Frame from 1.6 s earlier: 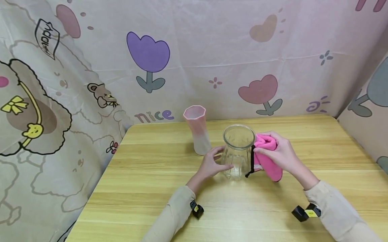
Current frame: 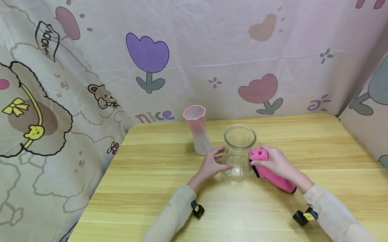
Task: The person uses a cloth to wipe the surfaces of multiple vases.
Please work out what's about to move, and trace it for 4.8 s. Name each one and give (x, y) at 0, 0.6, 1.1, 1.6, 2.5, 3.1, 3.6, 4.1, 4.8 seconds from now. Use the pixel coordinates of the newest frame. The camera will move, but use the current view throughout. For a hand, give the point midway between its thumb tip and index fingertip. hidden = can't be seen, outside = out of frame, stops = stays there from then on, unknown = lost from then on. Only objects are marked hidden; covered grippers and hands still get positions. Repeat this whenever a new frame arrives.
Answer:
clear glass vase: (238, 153) (238, 153) (238, 153) (238, 154) (238, 154) (239, 154) (239, 153) (240, 151) (243, 141)
pink cloth with black trim: (270, 171) (269, 159) (268, 158) (267, 169) (274, 177) (266, 165) (269, 160) (273, 160) (276, 163)
right hand: (250, 158) (256, 141) (257, 140) (249, 154) (250, 167) (250, 150) (256, 144) (263, 143) (265, 146)

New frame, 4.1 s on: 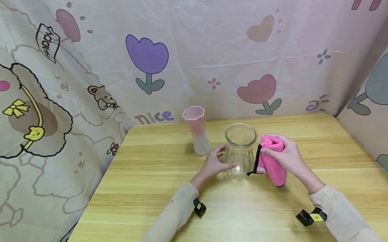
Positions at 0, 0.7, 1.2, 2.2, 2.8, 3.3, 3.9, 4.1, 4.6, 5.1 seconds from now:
clear glass vase: (239, 151) (243, 140) (243, 133) (243, 128) stops
left hand: (229, 156) (233, 146) (235, 140) (230, 142) (215, 153) (190, 147) (186, 138) (190, 137) (195, 135) (195, 138)

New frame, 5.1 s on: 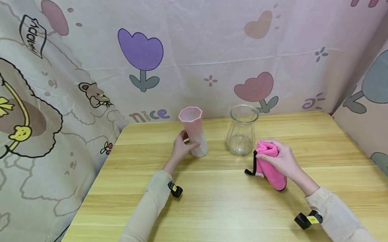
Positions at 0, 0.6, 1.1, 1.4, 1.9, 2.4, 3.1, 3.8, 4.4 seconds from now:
pink and white vase: (194, 132) (202, 141) (211, 150) (216, 152) stops
pink cloth with black trim: (270, 165) (268, 166) (267, 165) (266, 167) (251, 158) (243, 151) (243, 165) (251, 169) (245, 168)
left hand: (192, 137) (199, 147) (208, 155) (213, 158) stops
right hand: (256, 149) (254, 149) (254, 150) (252, 151) (238, 143) (228, 139) (224, 155) (225, 168) (224, 159)

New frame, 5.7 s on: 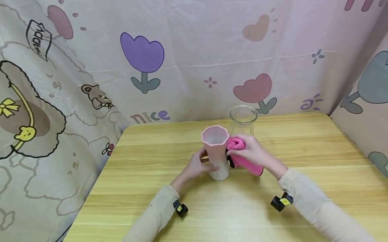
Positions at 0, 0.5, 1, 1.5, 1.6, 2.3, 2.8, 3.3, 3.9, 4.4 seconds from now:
pink cloth with black trim: (243, 157) (242, 167) (251, 168) (244, 168) (244, 166) (244, 155) (246, 154) (249, 156) (249, 159) (246, 149)
right hand: (224, 147) (223, 160) (224, 169) (223, 160) (223, 156) (229, 141) (233, 140) (236, 141) (234, 147) (232, 138)

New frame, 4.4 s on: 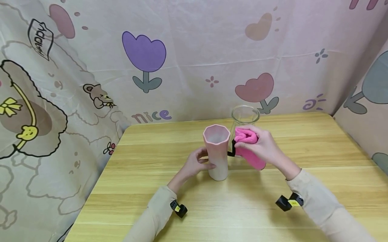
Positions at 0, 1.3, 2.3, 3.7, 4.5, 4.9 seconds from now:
pink cloth with black trim: (248, 149) (248, 170) (242, 165) (242, 172) (249, 173) (242, 164)
right hand: (234, 138) (223, 166) (224, 153) (222, 161) (223, 169) (223, 153)

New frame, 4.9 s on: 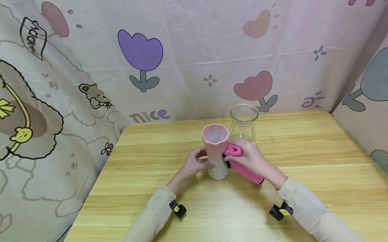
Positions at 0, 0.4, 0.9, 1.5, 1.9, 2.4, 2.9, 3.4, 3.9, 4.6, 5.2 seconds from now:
pink cloth with black trim: (241, 164) (242, 158) (245, 159) (247, 160) (249, 162) (249, 164) (246, 153) (241, 154) (240, 167) (250, 172) (240, 170)
right hand: (222, 153) (227, 145) (232, 145) (234, 147) (235, 150) (235, 151) (233, 141) (227, 140) (222, 154) (221, 173) (220, 158)

